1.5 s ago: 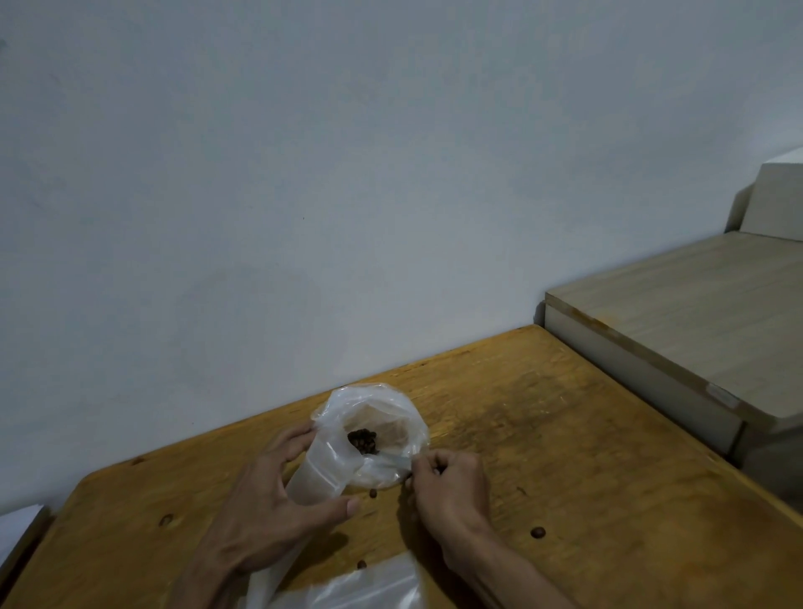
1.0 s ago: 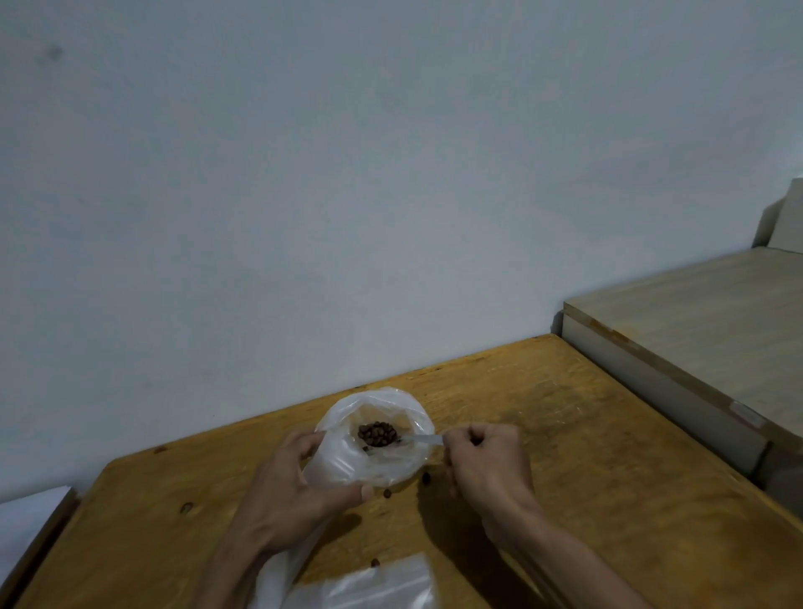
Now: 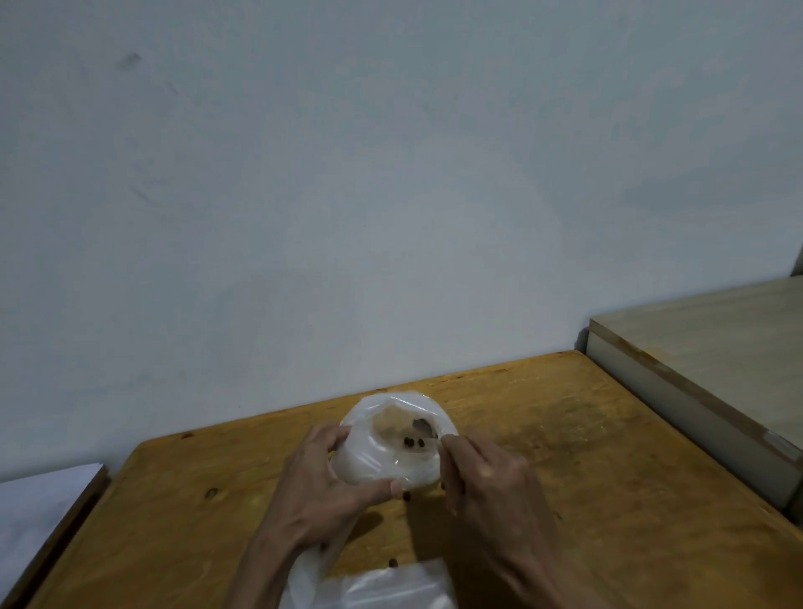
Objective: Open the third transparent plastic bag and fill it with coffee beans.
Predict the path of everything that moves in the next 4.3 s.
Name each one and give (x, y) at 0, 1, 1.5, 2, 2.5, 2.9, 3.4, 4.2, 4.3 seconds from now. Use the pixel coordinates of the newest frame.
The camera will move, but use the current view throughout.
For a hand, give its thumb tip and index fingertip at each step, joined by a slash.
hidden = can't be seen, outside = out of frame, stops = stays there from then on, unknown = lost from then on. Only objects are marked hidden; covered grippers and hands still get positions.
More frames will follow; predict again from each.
metal spoon: (433, 436) (438, 459) (438, 466) (447, 460) (430, 466) (431, 469) (442, 457) (460, 412) (444, 403)
crumpled clear plastic bag: (401, 434) (401, 439) (397, 446) (405, 446) (406, 442) (406, 439) (399, 436) (388, 392) (392, 394)
zip pouch of coffee beans: (326, 527) (348, 493) (346, 493) (353, 497) (353, 496) (335, 516) (329, 516) (343, 474) (339, 474)
left hand: (404, 487)/(361, 426) (410, 513)/(366, 421) (407, 514)/(365, 426) (415, 524)/(373, 424) (410, 523)/(376, 427) (402, 513)/(372, 431) (394, 524)/(358, 433) (402, 465)/(341, 393) (394, 472)/(337, 396)
right hand: (441, 462)/(443, 464) (464, 469)/(453, 479) (465, 464)/(454, 478) (475, 452)/(466, 474) (454, 481)/(444, 490) (449, 469)/(445, 484) (470, 455)/(469, 469) (492, 416)/(489, 424) (483, 402)/(480, 413)

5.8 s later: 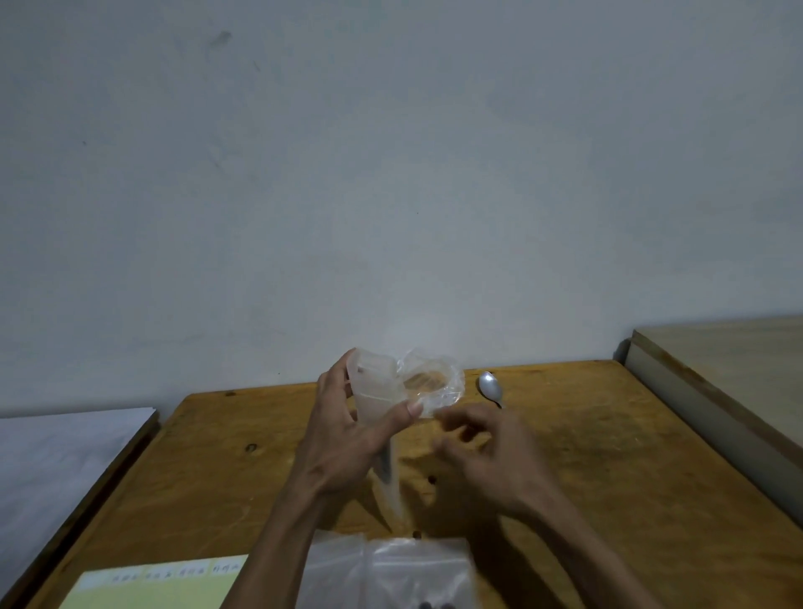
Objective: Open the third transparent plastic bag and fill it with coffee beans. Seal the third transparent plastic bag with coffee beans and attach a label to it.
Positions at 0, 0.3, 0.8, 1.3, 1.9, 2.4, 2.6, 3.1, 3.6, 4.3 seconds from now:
zip pouch of coffee beans: (379, 427) (399, 410) (363, 467) (133, 602) outside outside outside (96, 584) (113, 579) (207, 440)
small white label: outside outside outside outside outside outside outside (68, 539) (106, 521) (209, 400)
left hand: (416, 408)/(363, 344) (397, 375)/(362, 339) (352, 412)/(357, 417) (56, 526)/(89, 532) outside outside outside (30, 528)/(76, 527) (88, 525)/(91, 529) (196, 467)/(146, 425)
right hand: (434, 436)/(435, 411) (418, 398)/(410, 404) (369, 415)/(372, 415) (150, 485)/(153, 501) (136, 600)/outside outside outside (67, 531)/(75, 532) (102, 518)/(119, 511) (215, 420)/(227, 394)

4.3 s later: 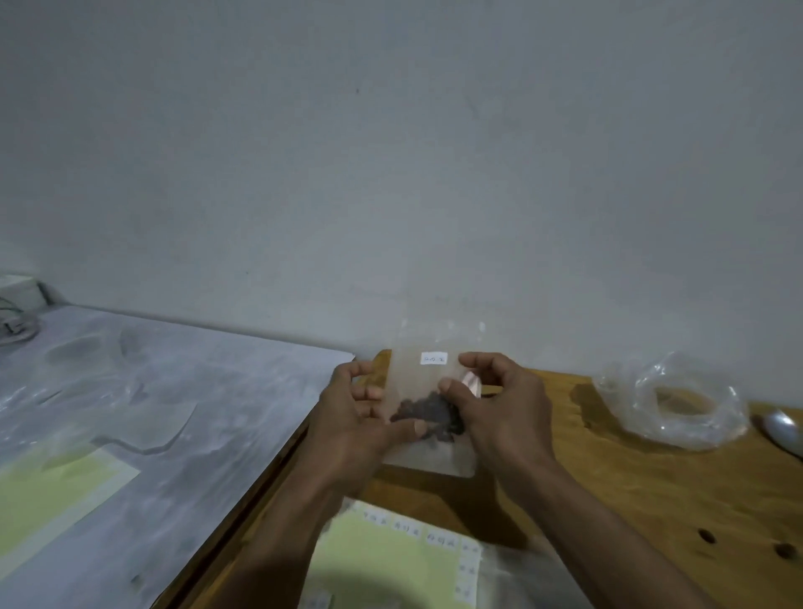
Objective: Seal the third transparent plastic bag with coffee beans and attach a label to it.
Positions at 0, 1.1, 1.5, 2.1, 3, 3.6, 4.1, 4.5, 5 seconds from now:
zip pouch of coffee beans: (433, 399) (413, 395) stops
zip pouch of coffee beans: outside outside outside (460, 499) (217, 475) (194, 472) (300, 509) (344, 514) (363, 500)
small white label: (434, 358) (419, 375) stops
small white label: hidden hidden (300, 533) (300, 533) (300, 533) (288, 541) (303, 435) (341, 439) (368, 429)
left hand: (427, 425)/(380, 367) (493, 512)/(472, 467) (534, 597)/(509, 557) (435, 439)/(437, 453) (169, 422)/(189, 429) (140, 417)/(159, 424) (258, 429)/(288, 446) (315, 427)/(333, 441) (349, 431)/(344, 425)
right hand: (446, 379)/(458, 355) (493, 487)/(496, 471) outside/(563, 560) (475, 404)/(481, 373) (317, 542)/(328, 556) (277, 547)/(287, 551) (292, 451)/(295, 456) (329, 449)/(339, 435) (366, 433)/(395, 423)

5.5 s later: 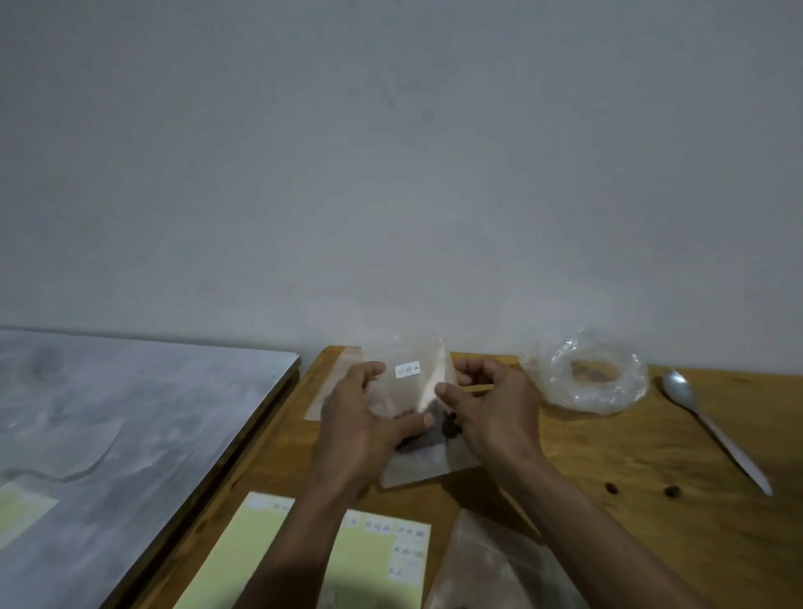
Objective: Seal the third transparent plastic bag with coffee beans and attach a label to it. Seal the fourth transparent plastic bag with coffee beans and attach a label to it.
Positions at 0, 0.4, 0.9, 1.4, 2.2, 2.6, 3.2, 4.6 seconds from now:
zip pouch of coffee beans: (418, 412) (437, 387) stops
zip pouch of coffee beans: outside outside outside outside outside (436, 574) (146, 528) (201, 538)
small white label: (408, 369) (436, 364) (435, 372) stops
small white label: (247, 607) (247, 607) (247, 607) (247, 607) (247, 607) (247, 607) (247, 607) (229, 512)
left hand: (437, 419)/(388, 366) (447, 393)/(417, 359) (454, 397)/(435, 374) outside/(572, 534) (645, 561)/(596, 518) (406, 438)/(421, 456) (92, 441)/(116, 467) (169, 434)/(197, 463)
right hand: (440, 386)/(449, 372) (457, 381)/(460, 373) (458, 399)/(464, 396) outside/(612, 557) (639, 529)/(662, 535) (467, 423)/(468, 451) (274, 519)/(291, 548) (246, 510)/(243, 507)

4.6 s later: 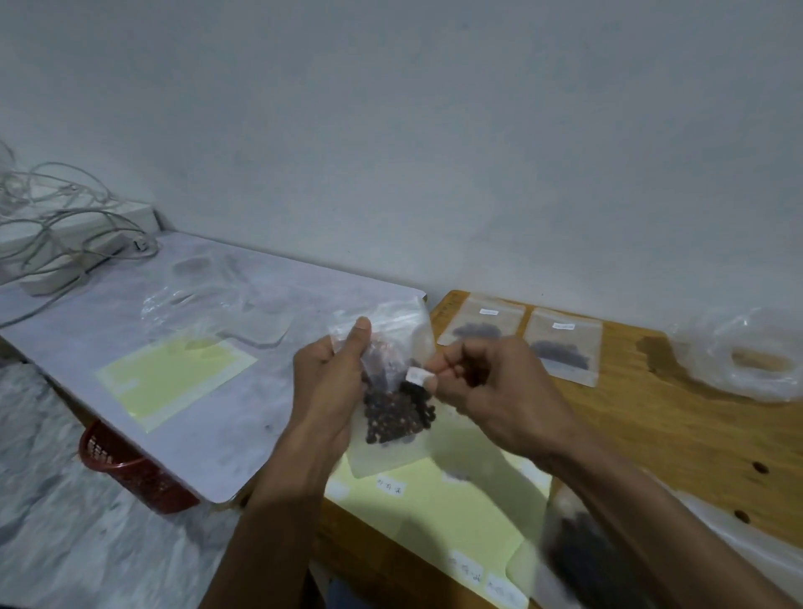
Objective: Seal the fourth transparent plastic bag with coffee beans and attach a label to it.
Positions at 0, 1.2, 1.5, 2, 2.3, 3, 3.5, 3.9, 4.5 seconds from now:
zip pouch of coffee beans: (391, 392) (545, 344) (518, 315) (488, 320) (504, 316) (498, 311) stops
zip pouch of coffee beans: (587, 552) (587, 552) (587, 552) (587, 552) (587, 552) (578, 554) (553, 417) (414, 381) (394, 376)
small white label: (418, 377) (533, 305) (518, 289) (488, 307) stops
small white label: (457, 476) (457, 476) (457, 476) (457, 476) (457, 476) (457, 476) (457, 476) (457, 476) (462, 431)
left hand: (372, 314)/(382, 343) (543, 341)/(490, 301) (522, 335)/(494, 291) (485, 321)/(470, 296) (516, 331)/(503, 312) (620, 466)/(589, 438) (549, 335)/(548, 344) (401, 309)/(406, 323) (375, 307)/(382, 321)
right hand: (428, 379)/(428, 376) (560, 339)/(569, 318) (533, 312)/(545, 299) (495, 313)/(508, 310) (541, 328)/(544, 327) (637, 476)/(644, 477) (612, 348)/(622, 313) (483, 339)/(487, 329) (450, 478)/(440, 464)

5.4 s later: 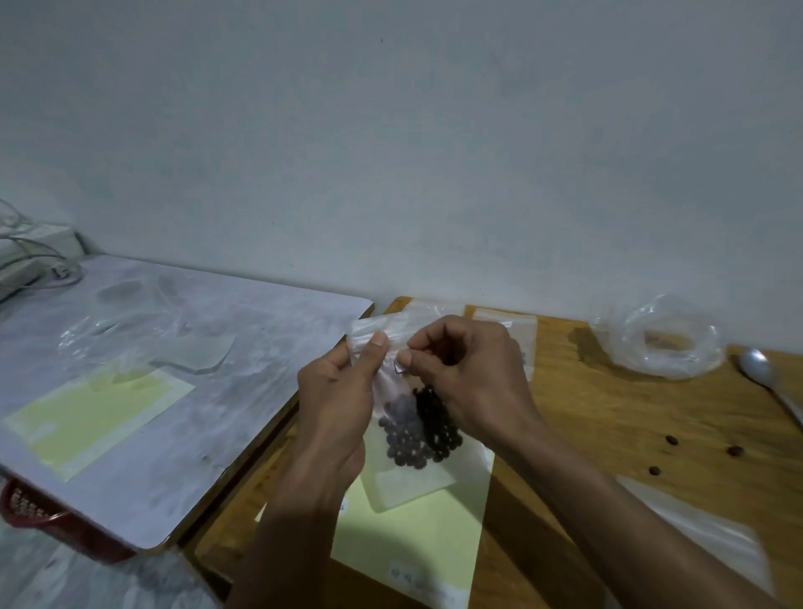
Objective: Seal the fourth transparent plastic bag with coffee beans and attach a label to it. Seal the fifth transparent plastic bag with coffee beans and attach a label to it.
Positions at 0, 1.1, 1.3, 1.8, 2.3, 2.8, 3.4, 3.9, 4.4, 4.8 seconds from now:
zip pouch of coffee beans: (408, 414) (422, 410) (431, 393) (499, 330) (501, 339) stops
zip pouch of coffee beans: (696, 540) (696, 540) (696, 540) (716, 571) (737, 605) outside (718, 528) (378, 390) (273, 389) (255, 391)
small white label: (400, 363) (424, 358) (434, 347) (506, 299) (502, 320) stops
left hand: (388, 338)/(397, 346) (423, 361)/(401, 330) (436, 352)/(406, 322) (498, 349)/(476, 303) (502, 339)/(491, 316) (671, 506)/(637, 434) (582, 417)/(570, 398) (351, 317)/(364, 329) (253, 326)/(268, 338) (235, 327)/(252, 344)
right hand: (401, 354)/(410, 350) (436, 356)/(454, 339) (458, 367)/(467, 344) (507, 324)/(531, 299) (510, 334)/(522, 323) (675, 499)/(664, 461) (642, 427)/(646, 403) (421, 348)/(435, 330) (306, 478)/(318, 466) (310, 475)/(316, 480)

